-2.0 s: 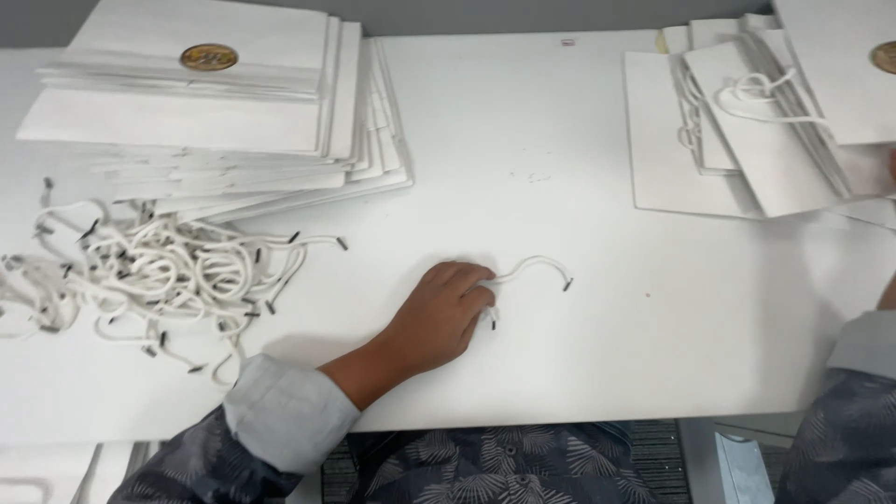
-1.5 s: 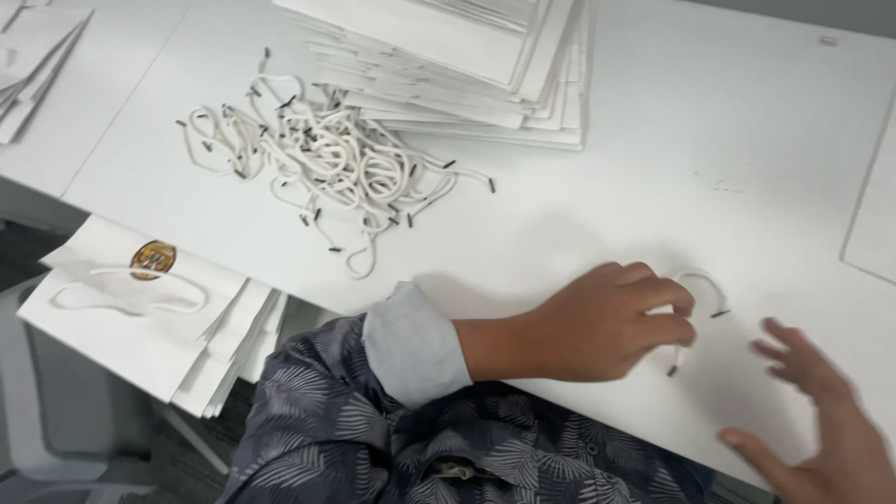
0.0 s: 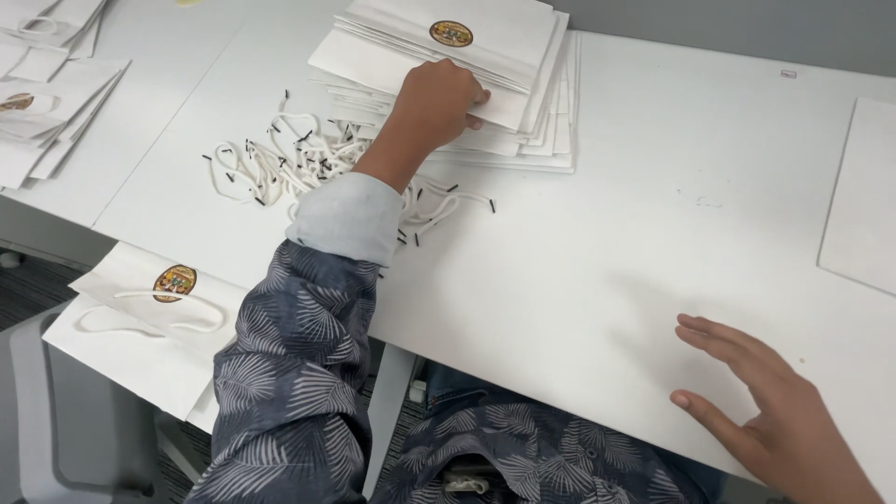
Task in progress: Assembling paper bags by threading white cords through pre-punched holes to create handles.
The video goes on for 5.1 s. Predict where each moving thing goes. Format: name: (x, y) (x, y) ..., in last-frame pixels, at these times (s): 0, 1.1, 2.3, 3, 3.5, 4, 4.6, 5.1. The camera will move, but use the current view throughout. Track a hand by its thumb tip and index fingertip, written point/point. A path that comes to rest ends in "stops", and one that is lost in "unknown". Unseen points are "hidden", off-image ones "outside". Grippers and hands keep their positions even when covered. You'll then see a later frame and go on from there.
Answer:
white paper bag with round logo: (445, 42) (633, 316) (628, 326) (620, 338) stops
white cord with black tips: hidden hidden hidden (597, 276) (750, 281) (726, 262) (729, 292) (858, 294)
white cord with black tips: (455, 196) (455, 196) (455, 196) (455, 196) (491, 225) (543, 232) (697, 303) (846, 311)
white cord with black tips: hidden hidden hidden hidden hidden hidden (562, 225) (459, 225)
left hand: (478, 128)/(483, 98) (565, 343)/(565, 281) (478, 214)/(480, 208) (650, 366)/(664, 358) (478, 217)/(497, 209) (562, 232)/(570, 226) (589, 305)/(570, 289) (444, 202)/(445, 197)
right hand: (673, 400)/(685, 337) (705, 385)/(746, 345) (666, 402)/(675, 368) (649, 364)/(654, 276) (803, 321)/(765, 293) (754, 310)/(726, 262) (736, 332)/(728, 313) unknown

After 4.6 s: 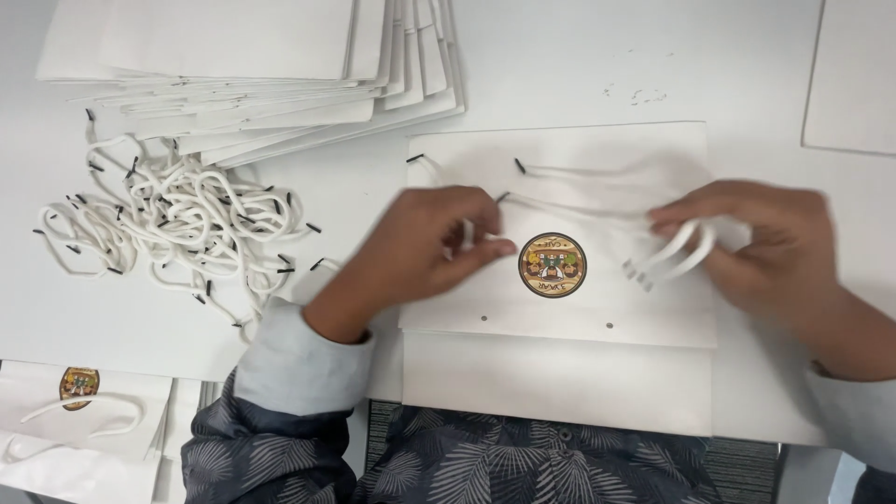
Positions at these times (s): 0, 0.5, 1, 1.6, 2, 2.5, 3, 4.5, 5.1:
white paper bag with round logo: (557, 280) (557, 280) (557, 280) (557, 280) (557, 280) (557, 280) (578, 267) stops
white cord with black tips: (665, 189) (810, 143) outside (798, 140) (802, 144) (712, 209) (673, 255) (666, 264) (680, 270)
white cord with black tips: (630, 218) (788, 178) outside (828, 144) (819, 157) (867, 104) stops
white cord with black tips: (434, 189) (346, 203) (341, 209) (334, 218) stops
left hand: (511, 259)/(486, 245) (323, 178)/(321, 172) (421, 141)/(410, 124) (523, 192)/(514, 171) (527, 228)/(519, 206) (591, 317)/(600, 231) (583, 349)/(612, 238) (587, 345)/(616, 253) (600, 360)/(631, 248)

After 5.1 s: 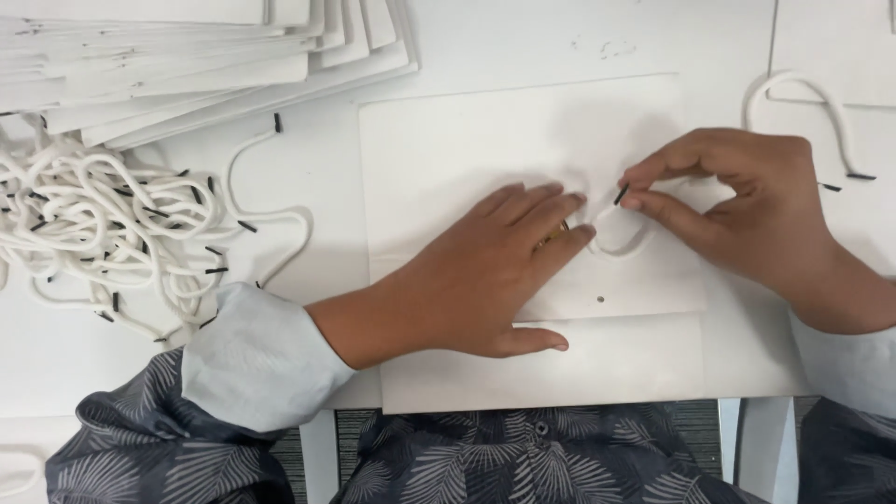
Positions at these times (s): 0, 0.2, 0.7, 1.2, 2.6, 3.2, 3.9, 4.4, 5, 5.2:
white paper bag with round logo: (532, 242) (535, 232) (533, 229) (528, 219) (527, 225) (519, 219) stops
white cord with black tips: (637, 241) (633, 265) (668, 247) (666, 217) (678, 264) (671, 263) (687, 265) (686, 267) (679, 265) (680, 265)
left hand: (562, 338)/(591, 220) (563, 334)/(582, 258) (565, 319)/(574, 295) (570, 315)/(570, 299) (562, 298)/(569, 272) (587, 307)/(564, 275) (596, 294)/(579, 271) (568, 293)/(564, 283) (585, 292)/(564, 286) (591, 295)/(566, 287)
right hand: (637, 195)/(642, 171) (639, 230)/(634, 197) (666, 285)/(661, 258) (629, 288)/(619, 263) (647, 300)/(620, 257) (628, 285)/(611, 261) (636, 280)/(619, 258) (633, 284)/(624, 258) (627, 279)/(614, 259) (625, 281)/(612, 261)

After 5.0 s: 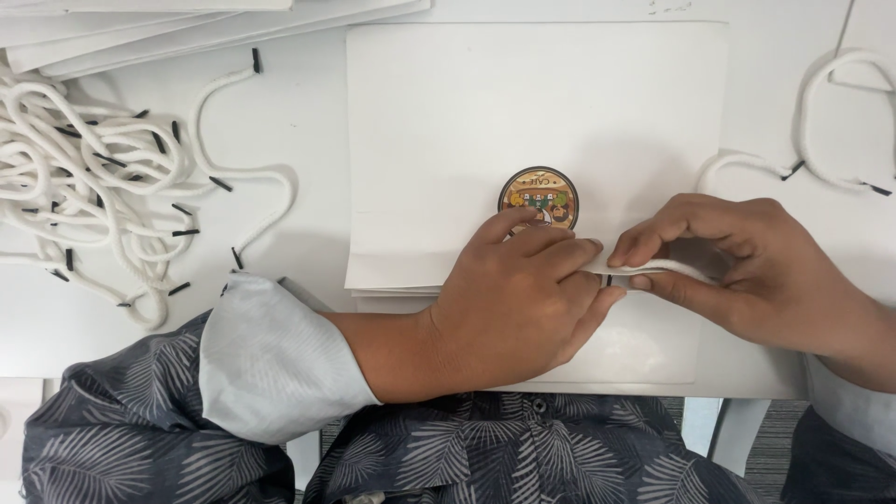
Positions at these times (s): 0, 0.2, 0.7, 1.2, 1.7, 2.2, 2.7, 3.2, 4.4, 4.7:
white paper bag with round logo: (535, 204) (535, 204) (534, 205) (534, 203) (533, 201) (536, 207) (532, 213) (557, 223) stops
white cord with black tips: (707, 273) (708, 273) (720, 273) (721, 270) (726, 261) (734, 263) (708, 191) (660, 125) (592, 233) (586, 232)
left hand: (604, 300)/(580, 291) (611, 303)/(581, 291) (597, 298)/(582, 293) (588, 299)/(578, 299) (576, 297)/(575, 287) (579, 290)/(567, 276) (553, 296)/(564, 279) (522, 297)/(534, 223) (457, 308)/(483, 274) (469, 299)/(459, 291)
right hand: (645, 283)/(634, 260) (643, 285)/(632, 263) (654, 294)/(646, 262) (647, 288)/(635, 256) (642, 291)/(636, 256) (674, 290)/(660, 265) (783, 123)/(800, 112) (715, 163)/(731, 121) (619, 241)/(595, 214) (574, 189)/(600, 171)

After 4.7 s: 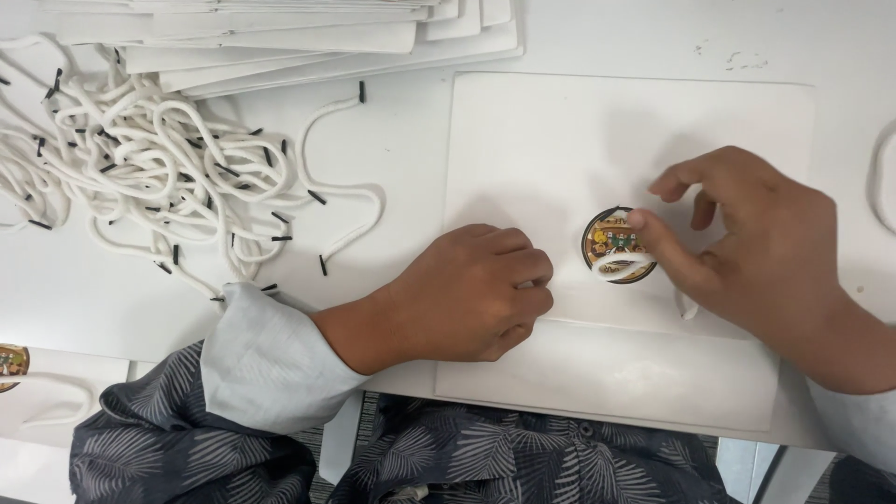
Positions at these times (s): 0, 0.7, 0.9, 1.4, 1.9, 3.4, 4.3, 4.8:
white cord with black tips: (647, 262) (629, 302) (629, 304) (624, 305) (635, 301) (630, 298) (601, 167) (601, 167)
left hand: (524, 318)/(515, 309) (532, 316)/(516, 314) (535, 315)/(525, 313) (540, 304)/(548, 303) (536, 300)/(543, 304) (536, 312)/(530, 303) (522, 320)/(501, 317) (541, 355)/(500, 342)
right hand: (636, 219)/(664, 202) (593, 304)/(588, 292) (596, 302)/(590, 292) (592, 326)/(582, 302) (597, 317)/(583, 276) (584, 307)/(569, 280) (669, 247)/(664, 224) (861, 176)/(869, 150)

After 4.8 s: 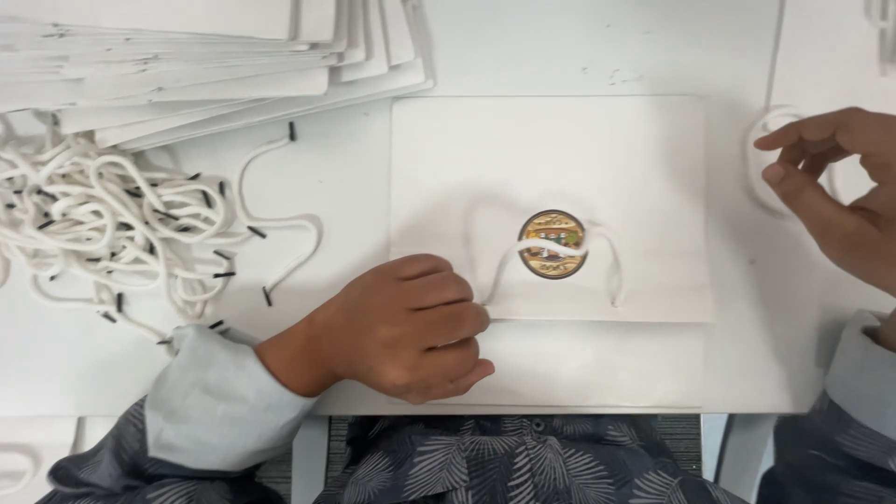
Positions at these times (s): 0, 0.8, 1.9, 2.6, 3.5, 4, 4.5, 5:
white paper bag with round logo: (549, 249) (549, 242) (543, 240) (529, 238) stops
white cord with black tips: (763, 140) (677, 138) hidden (747, 242) (698, 187) stops
left hand: (489, 361)/(448, 353) (536, 296)/(551, 288) (573, 286)/(601, 265) (548, 254)/(598, 227) (568, 279)/(621, 254) (565, 269)/(620, 245) (573, 280)/(623, 255) (576, 292)/(567, 281)
right hand: (770, 165)/(775, 141) (720, 188)/(740, 159) unknown

